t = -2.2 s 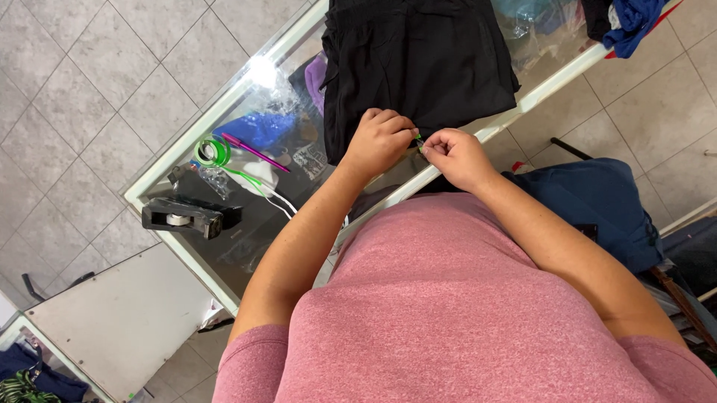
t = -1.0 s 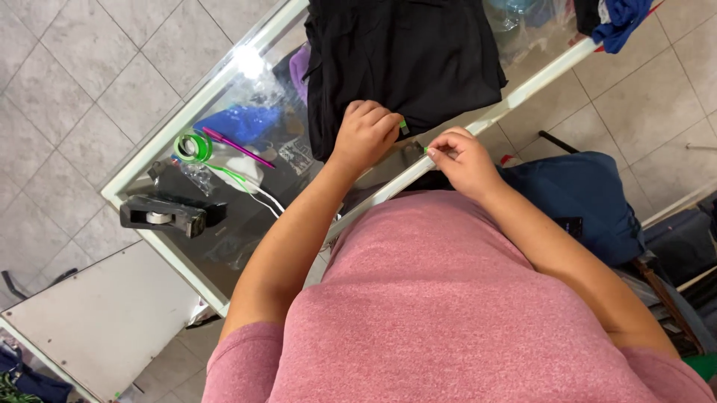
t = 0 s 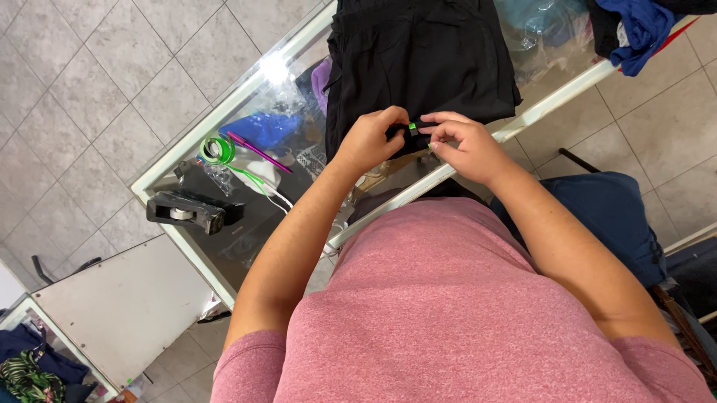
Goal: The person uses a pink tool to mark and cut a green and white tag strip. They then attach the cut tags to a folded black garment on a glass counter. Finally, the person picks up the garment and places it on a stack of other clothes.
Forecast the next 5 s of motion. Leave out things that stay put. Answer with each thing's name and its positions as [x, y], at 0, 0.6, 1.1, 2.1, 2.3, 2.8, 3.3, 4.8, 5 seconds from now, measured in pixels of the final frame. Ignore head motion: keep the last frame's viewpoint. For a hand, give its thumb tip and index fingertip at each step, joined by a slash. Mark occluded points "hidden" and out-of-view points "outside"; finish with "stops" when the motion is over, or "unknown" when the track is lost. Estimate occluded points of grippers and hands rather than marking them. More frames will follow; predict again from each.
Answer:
small green tag: [412, 127] hidden hidden hidden hidden [407, 98] stops
small green tag: [430, 146] [436, 138] [436, 132] [435, 148] [442, 147] [446, 110] [444, 87] [416, 135] [414, 133]
left hand: [404, 132]/[408, 121] [416, 136]/[416, 125] [416, 128]/[416, 121] [417, 133]/[413, 137] [415, 139]/[418, 119] [411, 103]/[407, 84] [422, 147]/[420, 131] [412, 135]/[414, 129] [411, 136]/[412, 129]
right hand: [432, 143]/[432, 145] [437, 135]/[434, 136] [436, 131]/[434, 133] [437, 147]/[438, 149] [445, 148]/[447, 147] [448, 109]/[449, 110] [445, 88]/[448, 89] [418, 136]/[416, 137] [419, 135]/[416, 136]

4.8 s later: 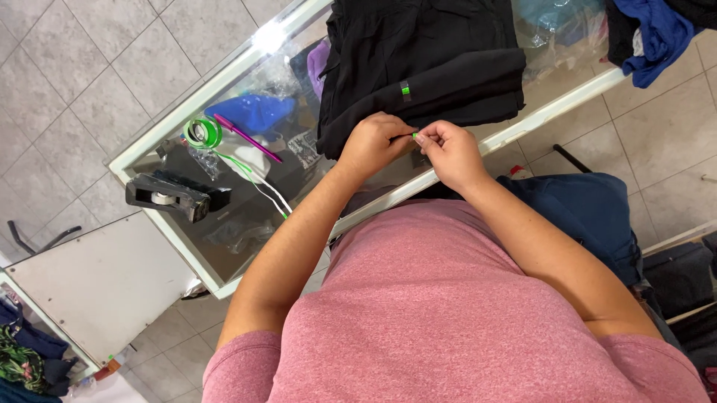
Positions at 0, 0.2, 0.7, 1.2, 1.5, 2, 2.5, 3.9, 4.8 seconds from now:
small green tag: [416, 135] [414, 133] [413, 131] [414, 126] hidden hidden hidden [416, 156] hidden
left hand: [412, 136]/[414, 129] [410, 136]/[412, 130] [411, 136]/[412, 131] [409, 131]/[412, 128] [410, 137]/[409, 131] [408, 133]/[408, 128] [405, 130]/[406, 128] [412, 159]/[403, 155] [415, 150]/[415, 141]
right hand: [418, 137]/[415, 138] [418, 136]/[416, 137] [418, 132]/[422, 138] [413, 129]/[423, 132] [414, 128]/[419, 127] [413, 132]/[416, 128] [412, 130]/[418, 130] [420, 165]/[417, 141] [438, 145]/[425, 128]

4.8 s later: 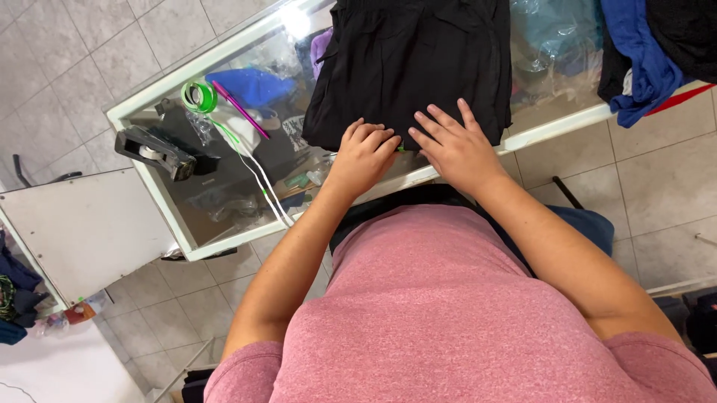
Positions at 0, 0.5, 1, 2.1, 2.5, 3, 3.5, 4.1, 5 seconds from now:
folded black garment: [412, 69] [414, 69] [418, 69] [416, 68] [416, 68] [413, 66] [413, 63] [413, 63] [455, 73]
left hand: [397, 149]/[398, 140] [403, 138]/[403, 134] [390, 156]/[400, 129] [409, 150]/[403, 105] [408, 157]/[405, 115] [397, 143]/[401, 138] [400, 136]/[404, 105] [395, 108]/[381, 69] [415, 92]/[390, 105]
right hand: [419, 147]/[409, 128] [420, 134]/[418, 128] [416, 164]/[416, 128] [410, 143]/[406, 109] [416, 156]/[412, 120] [429, 143]/[419, 131] [447, 148]/[432, 120] [423, 111]/[438, 61] [513, 67]/[537, 67]

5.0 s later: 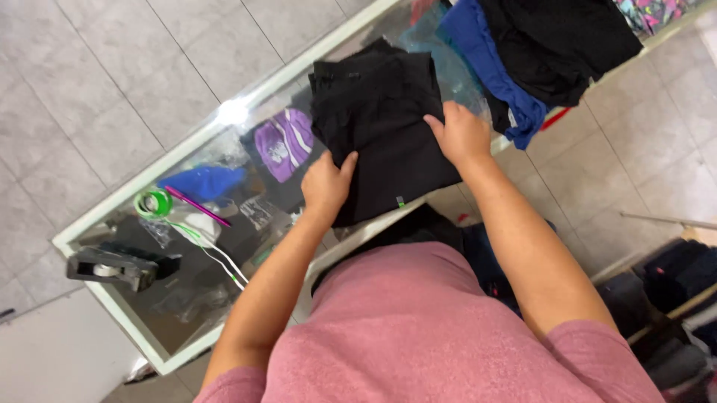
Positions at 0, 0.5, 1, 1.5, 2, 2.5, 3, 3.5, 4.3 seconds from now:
folded black garment: [383, 132] [360, 142] [360, 142] [360, 142] [360, 142] hidden hidden hidden hidden
stack of black, blue and grey clothes: [538, 56] [538, 56] [543, 6] [564, 20] [524, 73] [387, 136] [388, 134] [386, 127] [496, 49]
left hand: [355, 155]/[336, 169] [447, 76]/[431, 72] outside/[524, 22] [555, 38]/[525, 45] [507, 88]/[471, 61] [346, 155]/[329, 140] [355, 148]/[313, 132] [370, 168]/[307, 150] [480, 85]/[429, 92]
right hand: [427, 120]/[445, 116] outside outside outside [571, 7]/[538, 20] [419, 123]/[421, 78] [423, 99]/[438, 58] [410, 134]/[445, 83] [545, 12]/outside

